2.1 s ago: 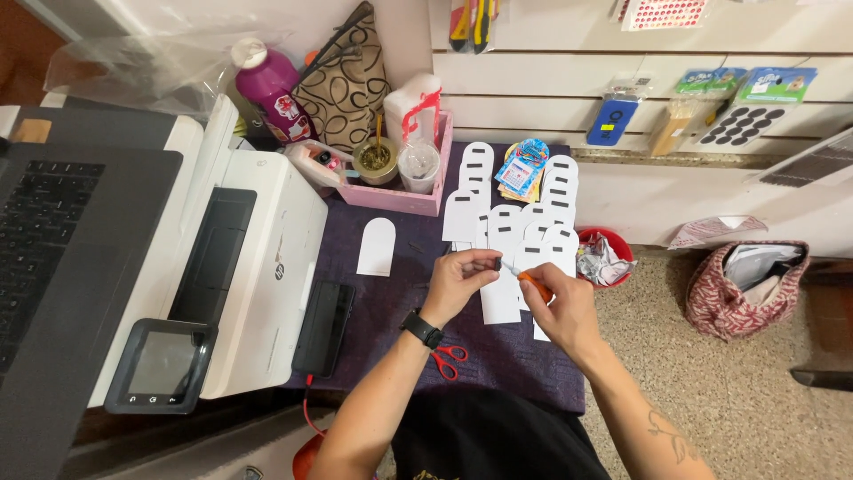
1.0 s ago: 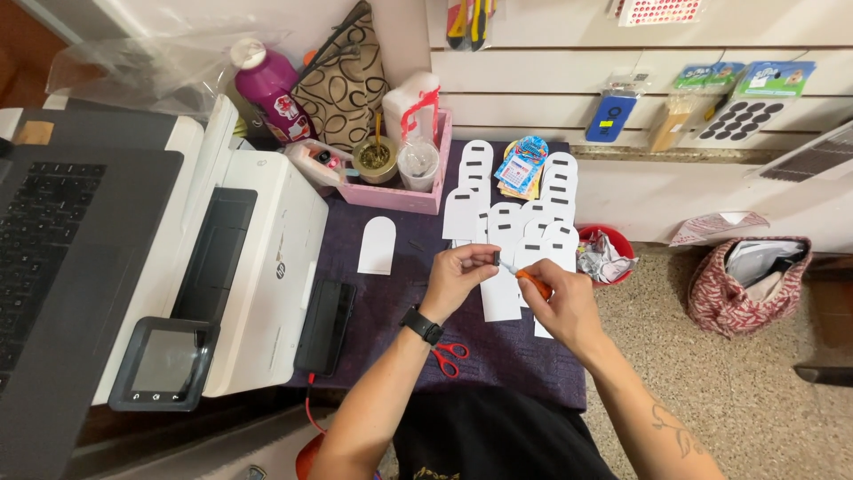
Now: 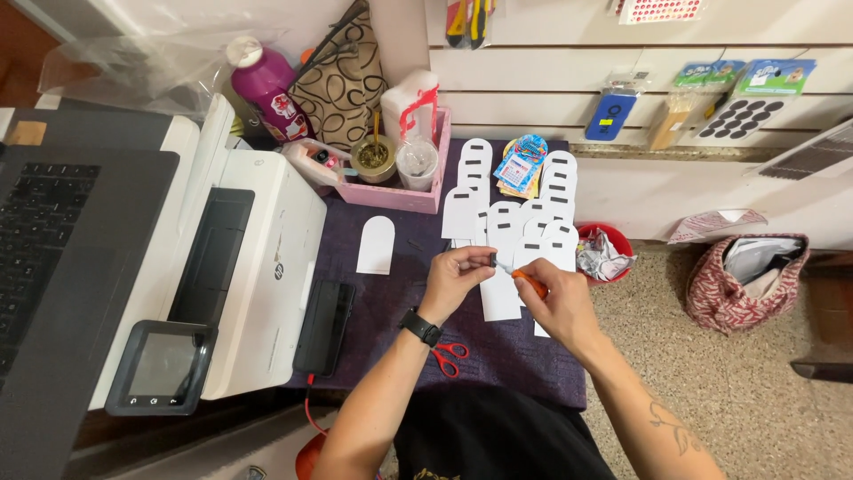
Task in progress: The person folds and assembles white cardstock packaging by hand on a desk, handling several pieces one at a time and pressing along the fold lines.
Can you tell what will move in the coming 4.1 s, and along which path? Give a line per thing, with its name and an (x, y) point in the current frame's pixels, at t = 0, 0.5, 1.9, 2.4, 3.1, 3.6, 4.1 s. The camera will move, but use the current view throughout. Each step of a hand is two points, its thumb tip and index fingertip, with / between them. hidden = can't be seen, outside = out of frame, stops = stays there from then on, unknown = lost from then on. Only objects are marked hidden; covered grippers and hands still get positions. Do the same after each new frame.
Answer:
orange glue tube: (525, 279) (499, 346) (507, 289) (506, 290) (508, 291) (509, 289) (496, 337)
small black magnet strip: (492, 260) (476, 265) (483, 275) stops
left hand: (496, 272)/(494, 249) (482, 277)/(481, 256) (490, 285)/(488, 265) stops
right hand: (520, 284)/(518, 279) (498, 348)/(499, 344) (502, 297)/(499, 286) (503, 297)/(502, 288) (505, 298)/(505, 287) (506, 297)/(505, 286) (499, 344)/(494, 330)

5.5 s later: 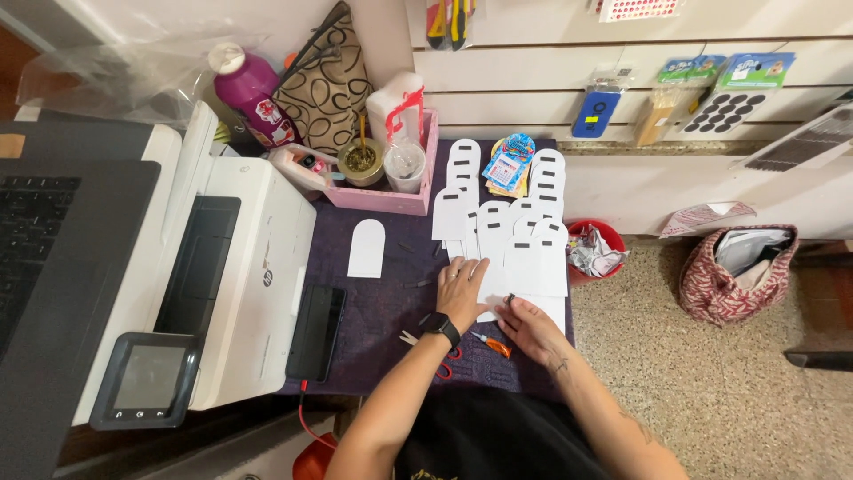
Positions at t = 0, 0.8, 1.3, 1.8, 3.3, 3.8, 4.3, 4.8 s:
small black magnet strip: (509, 299) (519, 263) (514, 263) hidden hidden hidden hidden hidden
white arched cardstock piece: (493, 289) (514, 291) (515, 294) (516, 291) (528, 288) (520, 279) (512, 271) (504, 259)
left hand: (487, 306)/(486, 261) (508, 268)/(508, 248) (511, 267)/(513, 250) (509, 261)/(513, 254) (514, 262)/(515, 253) (510, 255)/(511, 243) (503, 247)/(490, 228) (499, 237)/(480, 207)
right hand: (510, 300)/(504, 297) (524, 265)/(520, 260) (521, 258)/(516, 256) (521, 257)/(517, 255) (524, 263)/(528, 242) (519, 252)/(536, 238) (512, 239)/(536, 231) (508, 227)/(534, 216)

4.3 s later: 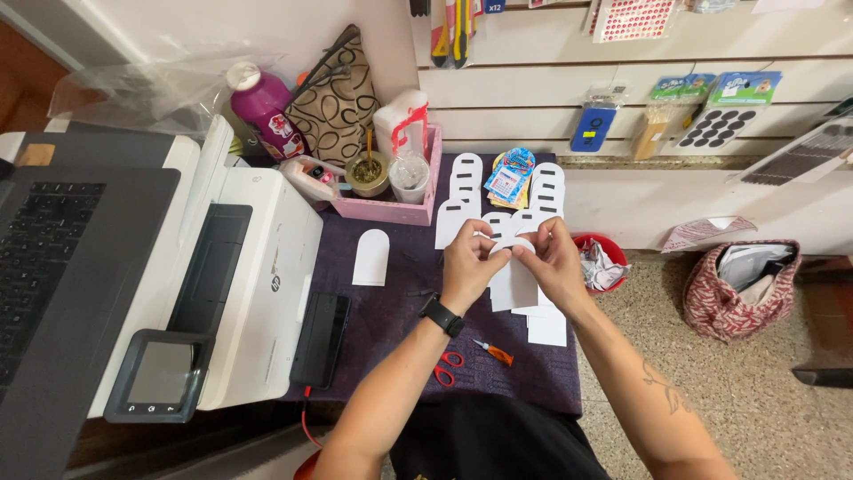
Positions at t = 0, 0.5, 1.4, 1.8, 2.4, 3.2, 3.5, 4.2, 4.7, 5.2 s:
white arched cardstock piece: (513, 277) (505, 266) (502, 260) (504, 262) (505, 263) (508, 254) (501, 259) stops
left hand: (505, 255)/(492, 237) (500, 245)/(482, 217) (498, 235)/(479, 211) (497, 235)/(480, 212) (499, 235)/(482, 216) (462, 217)/(461, 235) (499, 232)/(474, 211) stops
right hand: (513, 248)/(536, 241) (510, 237)/(534, 226) (505, 230)/(530, 219) (504, 231)/(531, 218) (507, 232)/(533, 221) (519, 224)/(542, 217) (513, 231)/(530, 223) (506, 235)/(520, 206) (506, 233)/(529, 217) (506, 232)/(527, 216)

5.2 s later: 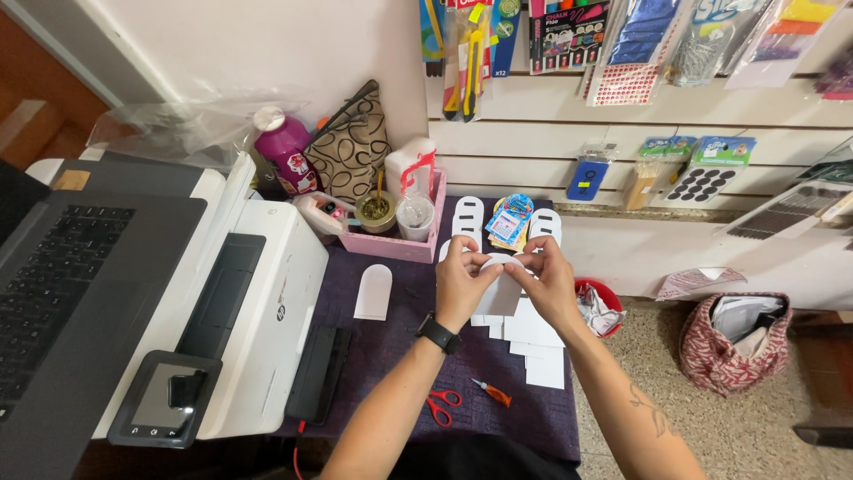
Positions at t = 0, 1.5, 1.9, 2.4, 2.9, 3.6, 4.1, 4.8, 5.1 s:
small black magnet strip: hidden (563, 213) (481, 261) (472, 263) stops
white arched cardstock piece: (498, 288) (551, 232) (477, 276) (465, 275) stops
white arched cardstock piece: (373, 292) (373, 292) (373, 292) (373, 292) (368, 290) (352, 284) (459, 313) (489, 332) (493, 331)
left hand: (497, 268)/(474, 251) (455, 268)/(445, 256) (417, 333)/(411, 328) (384, 328)/(380, 324) (376, 307)/(347, 290) (346, 299)/(343, 295) (451, 331)/(452, 329) (415, 296)/(415, 292) (414, 302)/(413, 301)
right hand: (507, 267)/(526, 253) (570, 250)/(576, 239) (495, 286)/(500, 278) (498, 289)/(500, 278) (491, 327)/(491, 313) (489, 328)/(490, 313) (477, 327)/(480, 310) (512, 344)/(511, 324) (518, 345)/(517, 328)

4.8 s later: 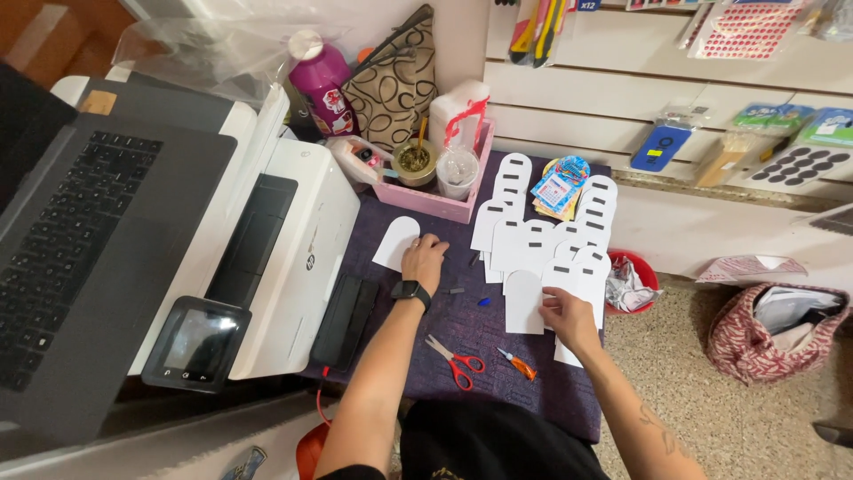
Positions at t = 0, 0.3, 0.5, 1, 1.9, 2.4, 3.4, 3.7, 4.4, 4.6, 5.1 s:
orange glue tube: (520, 365) (520, 365) (520, 365) (520, 365) (520, 365) (520, 353) (579, 297) (580, 261) (566, 257) (561, 265) (557, 262)
small black magnet strip: hidden hidden hidden hidden (443, 266) (468, 266) (516, 262) (550, 261) (534, 237) (525, 239) (527, 242)
left hand: (444, 250)/(445, 246) (442, 256)/(441, 255) (443, 262)/(441, 258) (445, 257)/(445, 258) (444, 271)/(446, 256) (467, 274)/(475, 256) (511, 269)/(504, 253) (548, 270)/(539, 248) (531, 255)/(535, 233) (520, 251)/(531, 234) (518, 247)/(535, 235)
right hand: (541, 311)/(543, 291) (548, 314)/(549, 295) (548, 316)/(551, 297) (526, 348)/(525, 336) (508, 311)/(508, 298) (514, 356)/(518, 350) (559, 300)/(562, 291) (551, 259)/(554, 256) (568, 263)/(557, 258) (554, 269)/(551, 260) (551, 266)/(555, 266)

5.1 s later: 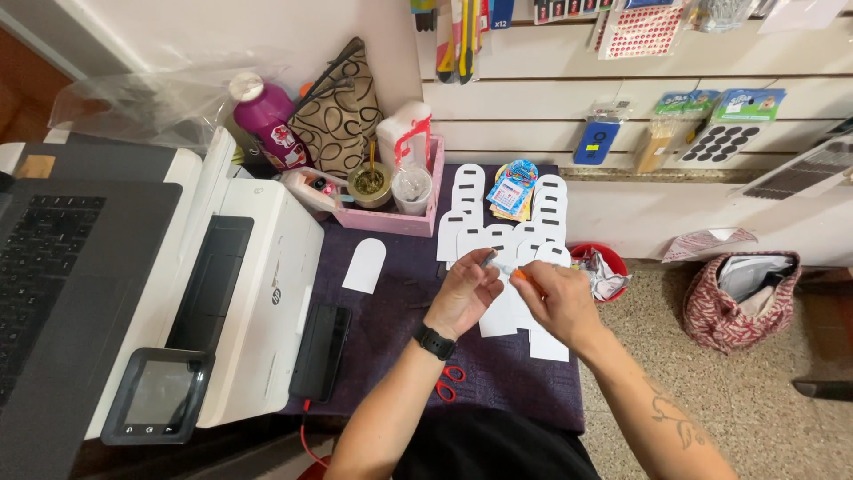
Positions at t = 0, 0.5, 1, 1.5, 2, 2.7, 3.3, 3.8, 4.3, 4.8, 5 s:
orange glue tube: (516, 276) (514, 275) (517, 268) (516, 276) (513, 279) (523, 270) (515, 273) (513, 277) (528, 266) (505, 363) (504, 369)
small black magnet strip: (488, 259) (488, 258) (485, 256) (487, 257) (488, 259) (488, 259) (490, 255) (489, 257) (490, 259) (474, 284) (473, 288)
left hand: (480, 266)/(496, 251) (480, 265)/(496, 249) (477, 263)/(492, 248) (478, 264)/(494, 249) (479, 266)/(495, 249) (480, 265)/(495, 250) (481, 263)/(496, 249) (481, 265)/(495, 250) (483, 266)/(495, 251) (474, 294)/(479, 278) (476, 300)/(478, 279)
right hand: (515, 279)/(518, 279) (512, 280)/(517, 281) (515, 271)/(521, 274) (515, 279)/(518, 280) (512, 283)/(515, 285) (518, 272)/(523, 278) (515, 277)/(520, 281) (512, 282)/(517, 283) (524, 268)/(528, 271) (502, 367)/(504, 359) (504, 352)/(509, 329)

